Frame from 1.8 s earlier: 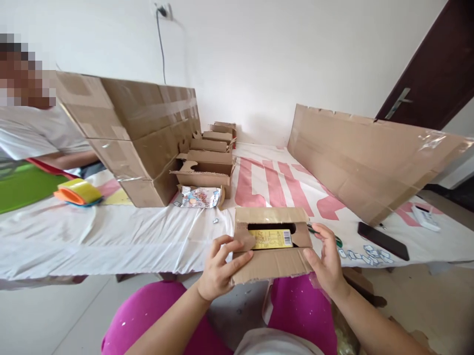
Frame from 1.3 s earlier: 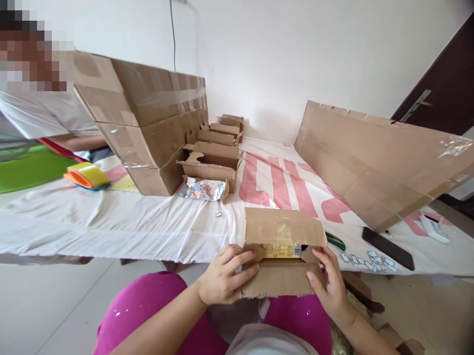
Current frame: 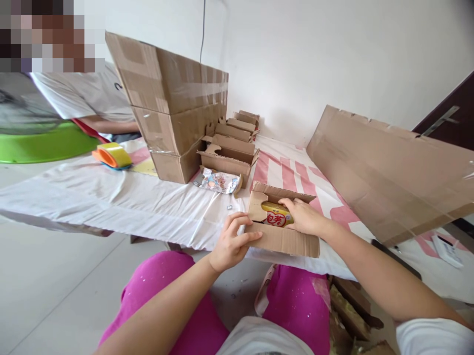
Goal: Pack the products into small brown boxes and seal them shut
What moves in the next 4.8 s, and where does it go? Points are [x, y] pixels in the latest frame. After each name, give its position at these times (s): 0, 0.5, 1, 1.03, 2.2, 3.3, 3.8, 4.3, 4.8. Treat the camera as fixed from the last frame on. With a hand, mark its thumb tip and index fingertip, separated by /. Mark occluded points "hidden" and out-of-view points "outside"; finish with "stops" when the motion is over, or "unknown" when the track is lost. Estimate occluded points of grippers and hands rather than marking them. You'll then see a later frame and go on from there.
small open brown cardboard box: [283, 221] [280, 230] [281, 233] [281, 233] [282, 243] [283, 244] [282, 242] [283, 238] [284, 235]
yellow snack box: [277, 214] [281, 201] [328, 212] [330, 213] [327, 226] stops
left hand: [245, 235]/[262, 234] [238, 233]/[254, 225] [249, 256]/[253, 247] [250, 258]/[253, 247] [252, 240]/[261, 216] [254, 244]/[260, 215] [254, 242]/[261, 214] [255, 239]/[261, 214] [257, 236]/[263, 213]
right hand: [285, 227]/[278, 205] [292, 212]/[295, 195] unknown

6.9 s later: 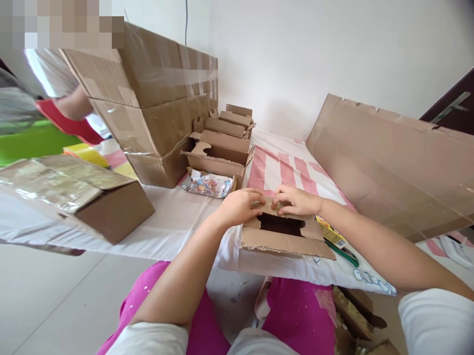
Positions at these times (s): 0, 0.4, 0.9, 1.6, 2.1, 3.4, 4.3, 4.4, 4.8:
right hand: [278, 214]/[273, 210] [278, 214]/[273, 210] [292, 203]/[287, 205] [286, 216]/[282, 198] [286, 216]/[277, 202] [303, 220]/[301, 210] [290, 224]/[287, 227] [289, 226]/[285, 226] [282, 227]/[279, 231]

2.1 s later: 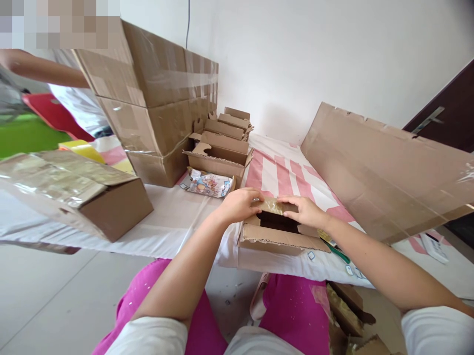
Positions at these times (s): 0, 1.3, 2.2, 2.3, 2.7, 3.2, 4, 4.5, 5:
right hand: [284, 214]/[275, 201] [301, 217]/[299, 207] [289, 220]/[285, 223] [288, 222]/[284, 222] [281, 223]/[278, 227] [292, 219]/[292, 218] [288, 215]/[290, 220] [291, 210]/[289, 214] [289, 211]/[290, 216]

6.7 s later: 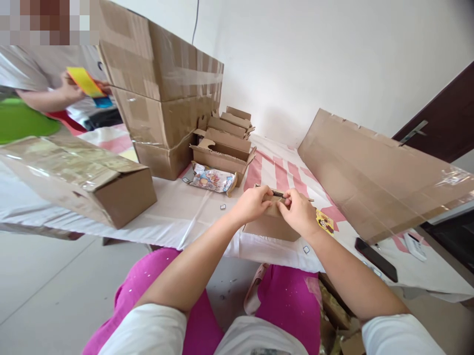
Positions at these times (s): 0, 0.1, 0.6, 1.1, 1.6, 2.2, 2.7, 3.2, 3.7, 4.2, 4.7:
small open brown cardboard box: [276, 216] [276, 216] [276, 219] [276, 219] [277, 221] [279, 214] [280, 215] [229, 203] [232, 207] [206, 181] [208, 200]
left hand: [268, 203]/[272, 197] [269, 203]/[272, 198] [269, 205]/[273, 200] [269, 204]/[272, 198] [268, 205]/[273, 201] [267, 201]/[269, 196] [269, 201]/[271, 196] [210, 176]/[215, 169] [187, 202]/[201, 206] [175, 185]/[181, 182] [203, 201]/[200, 173]
right hand: [280, 203]/[284, 199] [284, 202]/[284, 199] [294, 209]/[286, 206] [294, 206]/[287, 209] [297, 221]/[296, 226] [287, 270]/[288, 274] [259, 275]/[262, 268] [257, 303]/[258, 303] [251, 269]/[251, 251] [233, 227]/[232, 215] [259, 234]/[260, 235]

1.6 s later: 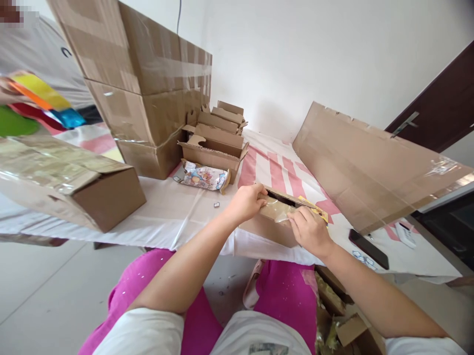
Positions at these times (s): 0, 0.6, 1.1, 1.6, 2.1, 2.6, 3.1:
small open brown cardboard box: [272, 217] [274, 210] [275, 210] [222, 201] [226, 205] [197, 179] [199, 199]
left hand: [262, 201]/[267, 197] [261, 198]/[263, 192] [263, 198]/[265, 192] [198, 174]/[204, 166] [176, 202]/[191, 205] [162, 184]/[169, 181] [193, 200]/[188, 171]
right hand: [291, 216]/[291, 221] [282, 265]/[283, 269] [255, 271]/[257, 264] [254, 298]/[255, 298] [247, 265]/[246, 248] [227, 225]/[226, 213] [254, 231]/[256, 231]

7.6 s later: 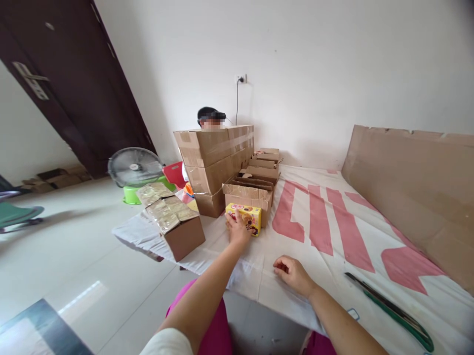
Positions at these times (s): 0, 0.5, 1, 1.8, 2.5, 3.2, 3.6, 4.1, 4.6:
small open brown cardboard box: [248, 200] [253, 191] stops
yellow snack box: [244, 219] [251, 207] [250, 201] stops
taped brown cardboard box: [176, 226] [176, 226] [176, 226] [213, 238] [250, 250] [262, 251] [268, 253] [309, 260] [310, 259]
taped brown cardboard box: [154, 196] [154, 196] [154, 196] [154, 196] [154, 196] [150, 210] [171, 222] [199, 230] [199, 230]
green utility knife: [389, 309] [389, 309] [389, 309] [389, 309] [389, 309] [389, 309] [389, 309] [389, 309] [382, 298]
left hand: [252, 229]/[235, 210] [260, 216]/[244, 200] [260, 215]/[246, 195] unknown
right hand: [275, 270]/[274, 269] [276, 268]/[275, 269] [277, 265]/[277, 267] [272, 267]/[273, 263] [272, 283]/[295, 245] [266, 280]/[292, 247] [279, 283]/[304, 249] [344, 294]/[344, 274] [388, 302]/[381, 286]

